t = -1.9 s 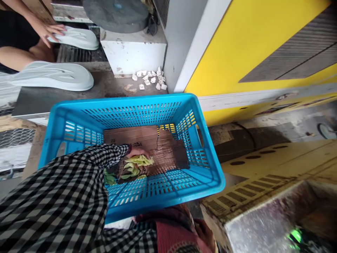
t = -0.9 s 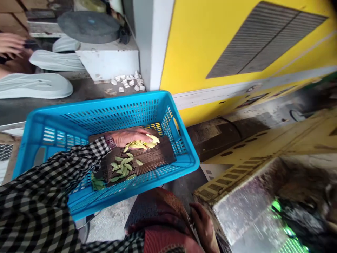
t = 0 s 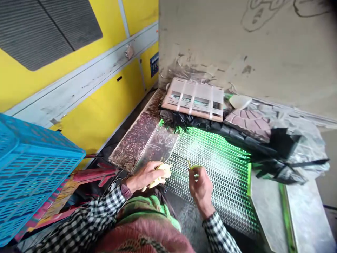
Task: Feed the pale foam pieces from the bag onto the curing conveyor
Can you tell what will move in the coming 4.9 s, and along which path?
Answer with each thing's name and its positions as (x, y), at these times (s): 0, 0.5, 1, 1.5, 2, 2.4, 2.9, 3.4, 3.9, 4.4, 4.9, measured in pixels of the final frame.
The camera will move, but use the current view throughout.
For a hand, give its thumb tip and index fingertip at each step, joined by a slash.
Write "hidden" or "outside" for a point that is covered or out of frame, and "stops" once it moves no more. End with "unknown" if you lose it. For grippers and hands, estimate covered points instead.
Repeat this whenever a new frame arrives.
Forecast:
first handful of pale yellow foam pieces: (161, 175) (181, 180) (179, 173) (188, 177) (173, 176) (176, 180) (183, 178) (190, 176) (188, 167) (192, 174) (188, 175)
pale leaf-shaped foam piece: (190, 165) (204, 160) (204, 160) (204, 160) hidden hidden hidden hidden hidden hidden hidden
pale leaf-shaped foam piece: hidden hidden (206, 171) (213, 142) (213, 142) (213, 142) hidden hidden hidden hidden hidden
pale leaf-shaped foam piece: hidden hidden hidden hidden (208, 177) (211, 165) (211, 165) (211, 165) hidden hidden hidden
left hand: (169, 172)/(167, 175) (191, 179)/(187, 181) (190, 170)/(187, 169) (194, 173)/(191, 173) (182, 171)/(180, 173) (184, 176)/(182, 177) (191, 176)/(188, 178) (194, 177)/(192, 177) (194, 167)/(193, 167) (196, 177)/(195, 176) (195, 176)/(195, 173)
right hand: (190, 171)/(189, 173) (192, 173)/(190, 178) (200, 177)/(198, 179) (198, 175)/(197, 179) (211, 184)/(209, 183) (198, 174)/(197, 175) (194, 186)/(190, 186) (200, 185)/(198, 185) (207, 178)/(206, 179) (200, 170)/(198, 171) (199, 172)/(196, 174)

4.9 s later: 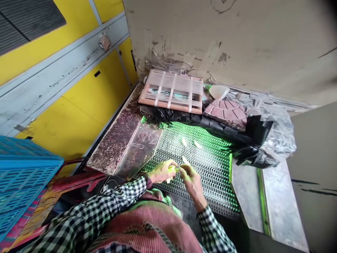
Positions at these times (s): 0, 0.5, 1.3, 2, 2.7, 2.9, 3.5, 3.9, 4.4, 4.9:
first handful of pale yellow foam pieces: (171, 172) (167, 170) (167, 175) (165, 176) (162, 164) (166, 169) (162, 166) (166, 171) (166, 172) (151, 180)
left hand: (178, 173)/(178, 169) (173, 165)/(170, 170) (176, 168)/(171, 173) (174, 168)/(169, 171) (166, 150)/(165, 158) (169, 155)/(168, 162) (167, 155)/(165, 162) (178, 168)/(173, 171) (173, 172)/(172, 173) (158, 172)/(160, 173)
right hand: (181, 169)/(179, 170) (177, 175)/(177, 175) (170, 183)/(171, 182) (182, 176)/(182, 178) (181, 181)/(179, 180) (178, 181)/(177, 177) (179, 179)/(180, 180) (186, 179)/(187, 180) (193, 169)/(191, 164) (202, 149)/(200, 149)

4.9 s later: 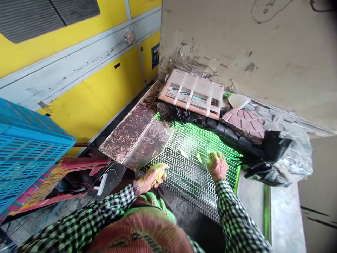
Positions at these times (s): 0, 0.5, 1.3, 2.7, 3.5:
first handful of pale yellow foam pieces: (160, 174) (181, 176) (174, 171) (173, 169) (176, 165)
left hand: (167, 167)/(168, 169) (187, 182)/(187, 176) (176, 171)/(175, 174) (175, 162)/(176, 158) (178, 165)/(178, 163)
right hand: (211, 154)/(209, 154) (187, 174)/(186, 179) (205, 172)/(204, 174) (176, 172)/(175, 176) (191, 179)/(190, 179)

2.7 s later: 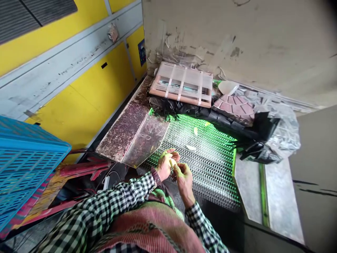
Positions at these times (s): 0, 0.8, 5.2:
left hand: (173, 154)/(173, 150) (177, 157)/(176, 155) outside
right hand: (174, 163)/(174, 167) (190, 168)/(189, 169) unknown

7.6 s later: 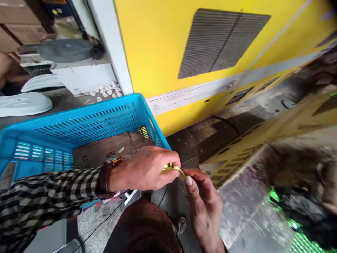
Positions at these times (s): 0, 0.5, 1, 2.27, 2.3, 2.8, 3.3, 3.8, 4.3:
second handful of pale yellow foam pieces: (171, 169) outside outside outside outside outside outside outside outside
left hand: (178, 168)/(179, 173) outside outside outside outside outside outside outside outside
right hand: (188, 181)/(185, 174) outside outside outside outside outside outside outside outside

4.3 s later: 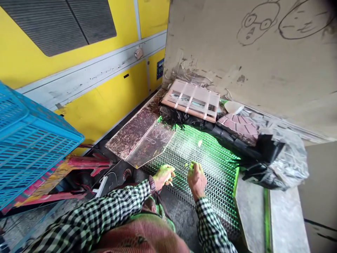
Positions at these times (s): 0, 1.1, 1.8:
second handful of pale yellow foam pieces: (169, 176) (166, 166) (168, 166)
left hand: (175, 169)/(173, 170) (171, 158)/(171, 159) (172, 164)/(171, 158)
right hand: (192, 169)/(191, 163) (174, 168)/(171, 170) (188, 172)/(184, 170)

